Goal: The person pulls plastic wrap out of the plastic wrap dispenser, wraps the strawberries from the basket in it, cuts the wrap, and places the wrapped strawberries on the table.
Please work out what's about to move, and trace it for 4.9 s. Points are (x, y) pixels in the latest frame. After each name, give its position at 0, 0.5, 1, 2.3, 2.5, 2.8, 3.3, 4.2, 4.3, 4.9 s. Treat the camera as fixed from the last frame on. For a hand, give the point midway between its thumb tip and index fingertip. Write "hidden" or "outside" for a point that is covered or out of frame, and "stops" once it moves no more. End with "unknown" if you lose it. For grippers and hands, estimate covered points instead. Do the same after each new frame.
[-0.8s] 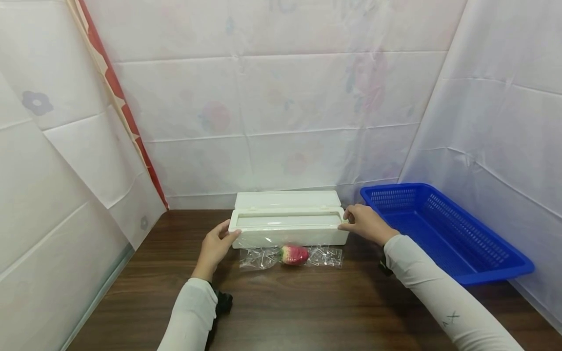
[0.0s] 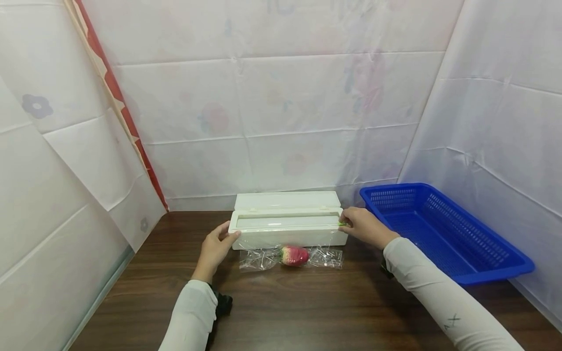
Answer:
green slide cutter: (342, 224) (341, 224) (336, 225) (328, 223) (329, 223) (328, 223) (328, 225) (323, 225) stops
right hand: (333, 227) (333, 228) (330, 228) (325, 226) (320, 225) (319, 228) stops

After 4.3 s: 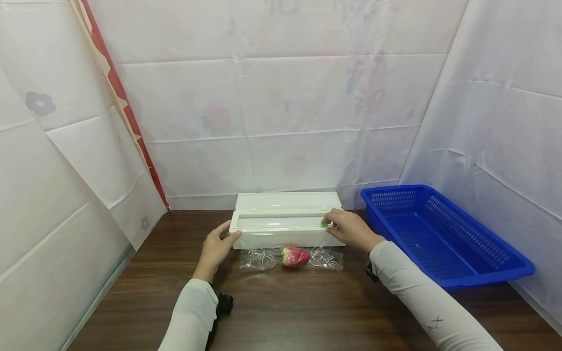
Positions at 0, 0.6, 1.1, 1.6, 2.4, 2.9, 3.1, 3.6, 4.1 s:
green slide cutter: (324, 224) (323, 225) (319, 225) (315, 224) stops
right hand: (318, 229) (317, 229) (315, 229) (313, 229) (316, 218) (305, 227) stops

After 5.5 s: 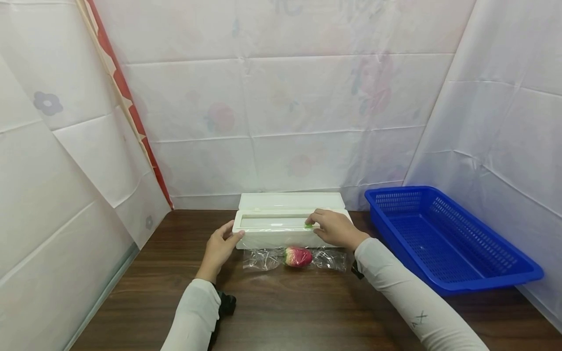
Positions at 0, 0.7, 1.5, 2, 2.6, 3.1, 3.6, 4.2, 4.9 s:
green slide cutter: (309, 226) (304, 225) (303, 226) (304, 225) (304, 225) (301, 226) (299, 226) stops
right hand: (303, 230) (301, 229) (298, 230) (293, 228) stops

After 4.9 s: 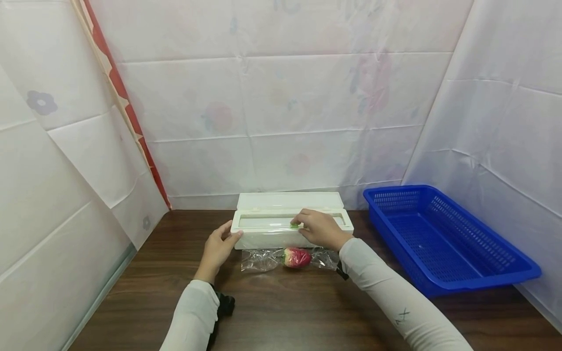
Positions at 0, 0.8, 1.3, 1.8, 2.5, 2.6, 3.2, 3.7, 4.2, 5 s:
green slide cutter: (294, 225) (291, 227) (289, 226) (288, 226) (288, 226) (288, 226) (288, 226) (284, 226) stops
right hand: (287, 229) (287, 229) (285, 228) (285, 228) (276, 228) (276, 229) (277, 230) (276, 230) (274, 228) (267, 227)

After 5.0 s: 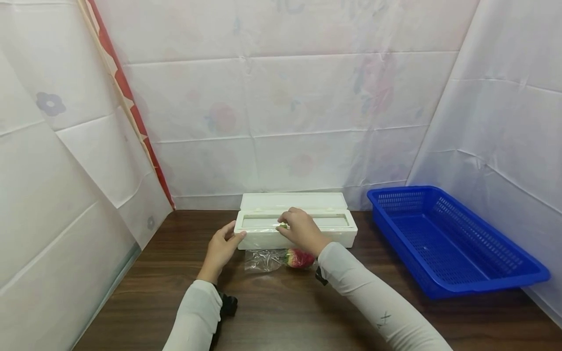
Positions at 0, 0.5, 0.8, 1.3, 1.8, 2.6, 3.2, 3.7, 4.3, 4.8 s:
green slide cutter: (284, 225) (283, 226) (279, 226) (276, 226) (272, 227) (271, 226) (271, 227) (269, 227) (267, 227) (263, 227)
right hand: (270, 227) (270, 229) (268, 229) (267, 229) (265, 229) (263, 230) (259, 229) stops

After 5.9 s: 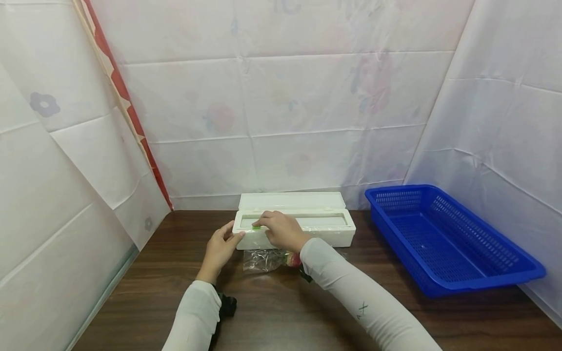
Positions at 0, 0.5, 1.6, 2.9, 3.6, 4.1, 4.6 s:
green slide cutter: (256, 227) (256, 227) (252, 227) (249, 227) (247, 227) stops
right hand: (251, 230) (249, 227) (243, 230) (240, 230) stops

